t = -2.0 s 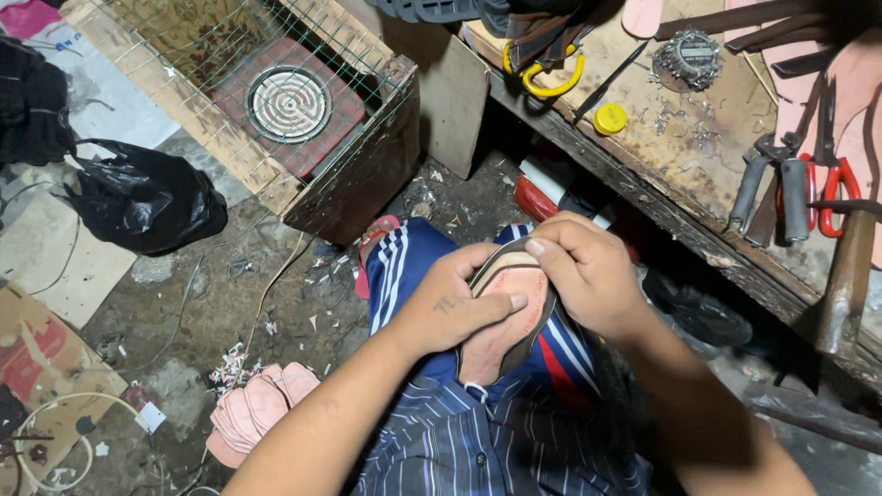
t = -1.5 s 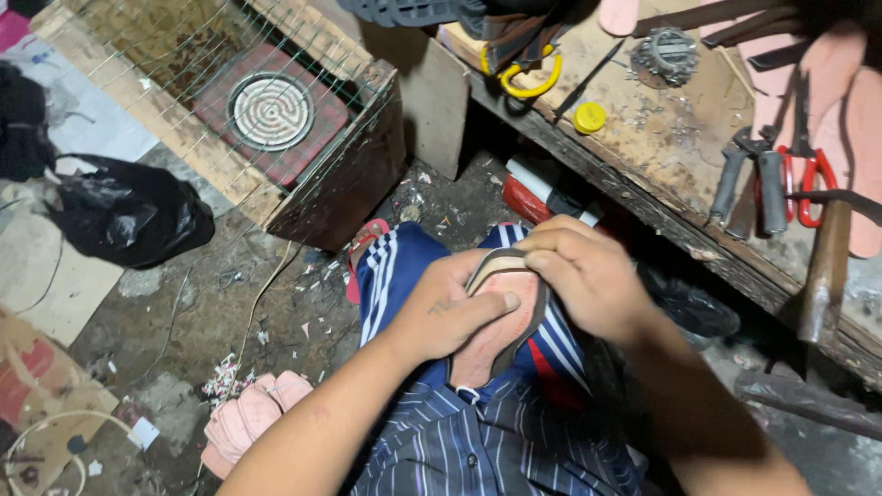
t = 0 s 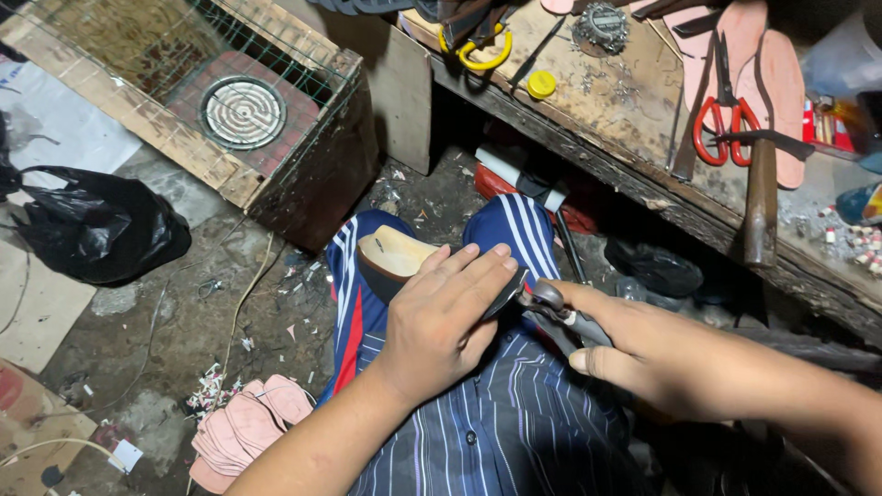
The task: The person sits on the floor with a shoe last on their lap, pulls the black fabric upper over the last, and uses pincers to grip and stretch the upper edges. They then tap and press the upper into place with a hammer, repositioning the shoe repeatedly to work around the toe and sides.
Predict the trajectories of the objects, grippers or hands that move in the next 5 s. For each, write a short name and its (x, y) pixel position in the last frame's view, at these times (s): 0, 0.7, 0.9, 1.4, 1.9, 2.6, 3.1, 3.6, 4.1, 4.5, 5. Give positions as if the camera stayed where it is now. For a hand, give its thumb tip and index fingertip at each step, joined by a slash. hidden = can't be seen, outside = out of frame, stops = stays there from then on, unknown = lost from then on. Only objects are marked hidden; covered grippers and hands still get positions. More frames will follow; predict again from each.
shoe last with black upper and pink insole: (427, 273) (432, 280) (424, 248) (374, 187) (345, 212) (325, 224) (353, 212) (474, 280) (481, 277) (475, 275) (481, 266)
pincers with gray handles: (558, 314) (567, 327) (530, 280) (416, 194) (364, 214) (352, 243) (532, 326) stops
hammer with wooden handle: (761, 193) (761, 193) (761, 193) (761, 193) (761, 193) (761, 193) (761, 193) (782, 165) (615, 237) (636, 229) (763, 144)
left hand: (492, 316)/(509, 261) (508, 336)/(530, 278) (477, 278)/(483, 225) (367, 173)/(369, 132) (308, 184)/(308, 148) (298, 193)/(311, 178) (331, 199)/(295, 145) (491, 228)/(493, 207) (506, 215)/(517, 204) (496, 227)/(512, 202) (483, 252)/(487, 229)
right hand: (574, 362)/(538, 287) (580, 374)/(559, 347) (523, 311)/(533, 274) (408, 217)/(430, 193) (392, 256)/(398, 227) (388, 278)/(372, 236) (556, 342)/(551, 303) (745, 189)/(780, 190) (585, 257)/(598, 250) (582, 250)/(583, 235) (752, 181)/(780, 169)

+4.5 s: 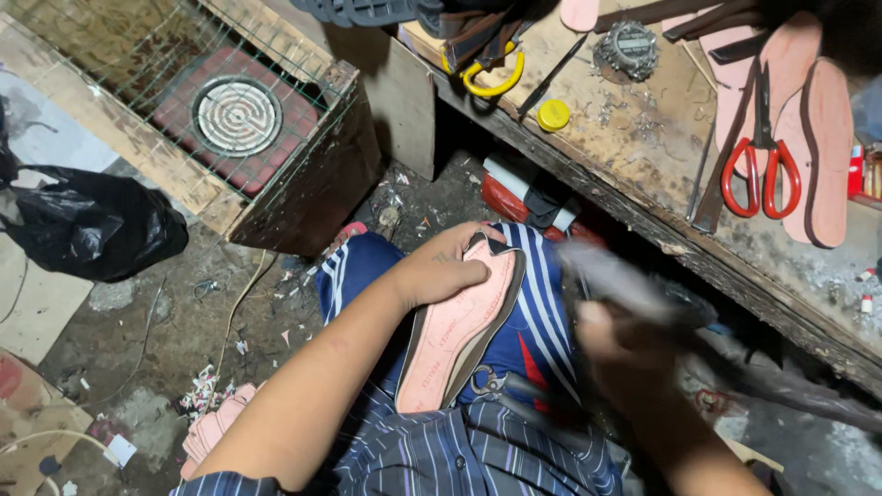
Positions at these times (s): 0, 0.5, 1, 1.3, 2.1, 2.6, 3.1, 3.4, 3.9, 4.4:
shoe last with black upper and pink insole: (459, 325) (465, 320) (478, 261) (445, 292) (445, 304) (472, 256) (479, 262) (481, 262) (477, 258) (473, 255)
pincers with gray handles: (513, 389) (513, 389) (506, 387) (573, 350) (535, 312) (512, 273) (510, 287) (518, 293) (507, 274) (514, 291)
hammer with wooden handle: (631, 310) (785, 205) (796, 235) stops
left hand: (485, 275)/(504, 248) (467, 309)/(475, 277) (476, 285)/(487, 234) (492, 314)/(499, 257) (497, 314)/(499, 260) (478, 260)/(483, 228) (482, 264)/(508, 232) (486, 250)/(492, 233) (494, 272)/(477, 245) (484, 278)/(485, 235)
right hand: (572, 317)/(576, 300) (769, 241)/(802, 231) (500, 418)/(511, 369) (550, 372)/(554, 346) (525, 328)/(542, 310) (503, 286)/(517, 269) (509, 307)/(529, 295) (512, 312)/(525, 279) (498, 287)/(520, 274) (505, 312)/(519, 295)

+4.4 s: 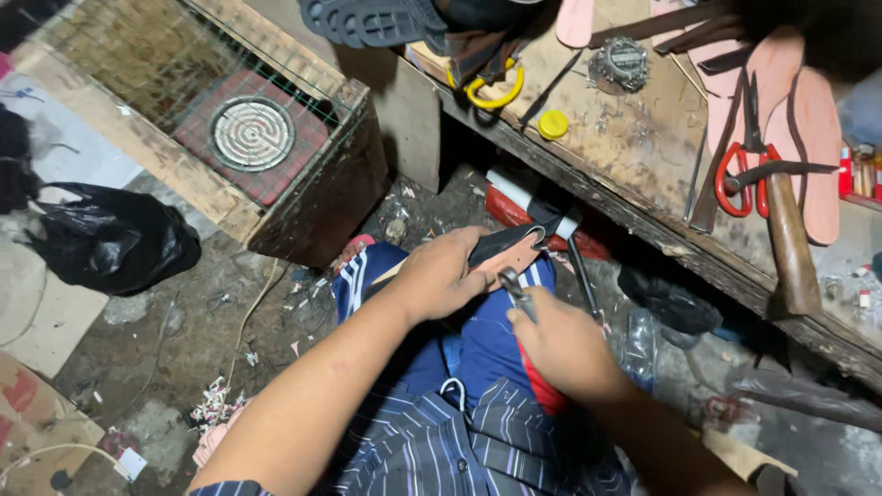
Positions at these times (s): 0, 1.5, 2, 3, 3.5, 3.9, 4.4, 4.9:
shoe last with black upper and pink insole: (480, 259) (488, 299) (414, 274) (415, 285) (423, 279) (423, 278) (422, 277) (330, 297)
pincers with gray handles: (520, 295) (546, 356) (405, 308) (419, 325) (416, 330) (418, 341) (403, 317) (490, 289)
left hand: (491, 280)/(490, 240) (487, 333)/(479, 287) (370, 299)/(359, 276) (366, 324)/(376, 286) (372, 330)/(380, 282) (381, 304)/(380, 274) (375, 338)/(373, 273) (313, 307)/(282, 252)
right hand: (511, 314)/(524, 298) (530, 367)/(519, 358) (405, 325)/(411, 295) (413, 338)/(422, 315) (425, 356)/(440, 338) (421, 358)/(428, 333) (402, 334)/(416, 315) (467, 312)/(470, 288)

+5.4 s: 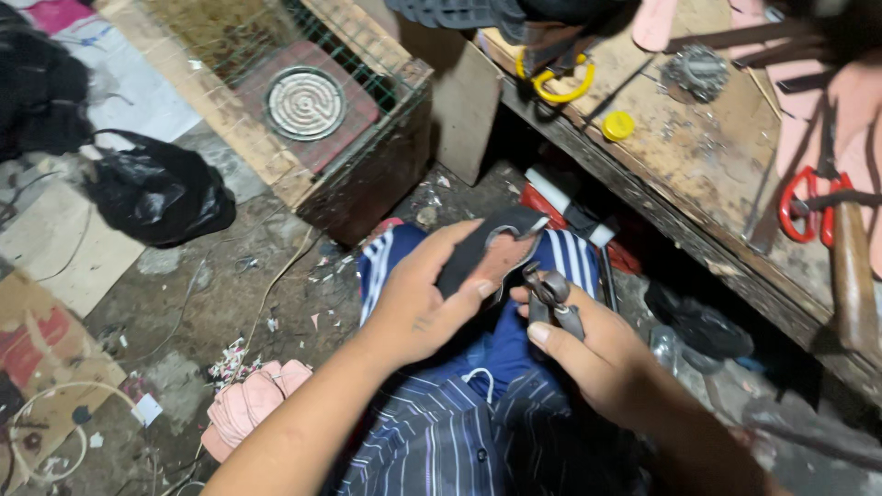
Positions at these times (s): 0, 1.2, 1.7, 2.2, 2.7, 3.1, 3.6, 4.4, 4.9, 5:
shoe last with black upper and pink insole: (485, 259) (512, 280) (518, 288) (505, 275) (505, 276) (511, 270) (509, 276) stops
pincers with gray handles: (554, 304) (591, 293) (606, 305) (589, 287) (579, 297) (569, 297) (588, 296) (594, 299) (584, 298) (581, 295)
left hand: (485, 287)/(484, 227) (573, 278)/(566, 243) (573, 298)/(566, 251) (565, 279)/(565, 255) (557, 286)/(564, 258) (563, 278)/(581, 249) (565, 286)/(570, 240) (569, 288)/(570, 248) (571, 277)/(580, 246) (568, 279)/(581, 245)
right hand: (542, 330)/(524, 292) (586, 313)/(610, 272) (590, 317)/(612, 285) (572, 306)/(570, 282) (569, 300)/(576, 282) (572, 318)/(586, 314) (577, 300)/(587, 287) (590, 314)/(590, 286) (575, 312)/(587, 295) (580, 326)/(596, 311)

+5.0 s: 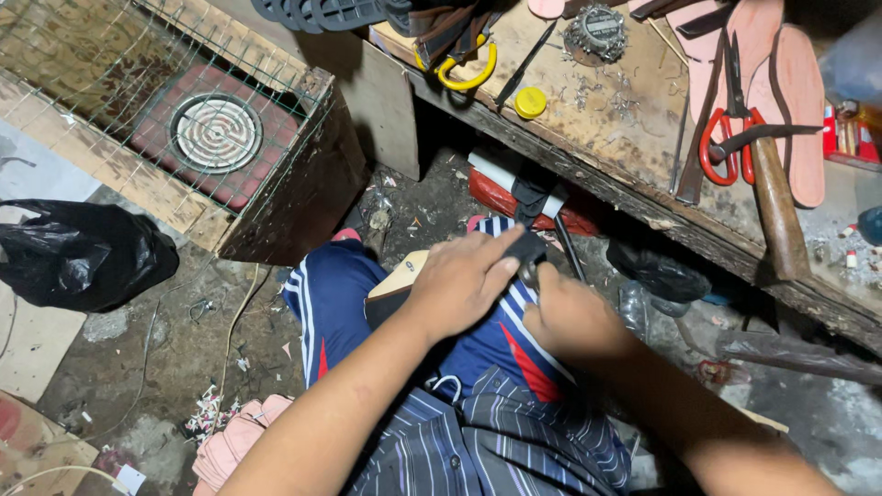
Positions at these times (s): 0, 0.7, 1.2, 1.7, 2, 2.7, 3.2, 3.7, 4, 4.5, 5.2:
shoe last with black upper and pink insole: (449, 278) (450, 279) (447, 282) (447, 287) (446, 289) (454, 291) (462, 295) (450, 300) (448, 293) (449, 291) (454, 288)
pincers with gray handles: (531, 277) (529, 272) (528, 276) (531, 279) (540, 274) (532, 289) (539, 296) (531, 302) (513, 298) (517, 298) (526, 289)
left hand: (507, 269)/(515, 231) (519, 254)/(515, 235) (516, 260)/(510, 246) (518, 267)/(510, 252) (521, 272)/(507, 261) (525, 278)/(518, 254) (531, 290)/(526, 259) (515, 302)/(512, 265) (507, 280)/(508, 251) (507, 282)/(511, 250) (502, 286)/(510, 247)
right hand: (535, 308)/(549, 289) (536, 297)/(546, 286) (532, 293)/(539, 283) (536, 290)/(545, 281) (541, 293)/(547, 276) (533, 297)/(546, 293) (537, 311)/(549, 296) (529, 325)/(540, 319) (514, 313)/(528, 302) (514, 306)/(524, 301) (524, 315)/(519, 299)

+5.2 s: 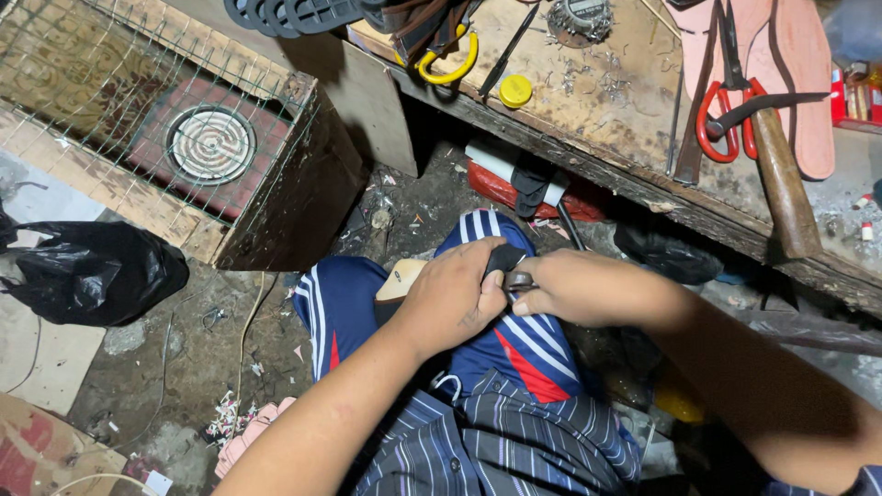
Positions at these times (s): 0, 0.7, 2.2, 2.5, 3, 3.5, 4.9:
shoe last with black upper and pink insole: (446, 287) (447, 275) (432, 303) (434, 299) (435, 301) (426, 301) (348, 339)
pincers with gray handles: (522, 282) (508, 310) hidden hidden hidden (526, 376) (450, 363)
hammer with wooden handle: (781, 175) (781, 175) (546, 231) (491, 225) (456, 282) (617, 160) (632, 179)
left hand: (494, 282)/(501, 242) (505, 263)/(506, 238) (380, 190)/(452, 225) (387, 186)/(457, 210) (375, 179)/(452, 203) (429, 239)/(428, 214) (377, 372)/(382, 330)
right hand: (520, 310)/(516, 294) (487, 346)/(490, 325) (530, 298)/(518, 280) (504, 278)/(509, 264) (487, 309)/(503, 295) (608, 198)/(633, 179) (459, 390)/(423, 368)

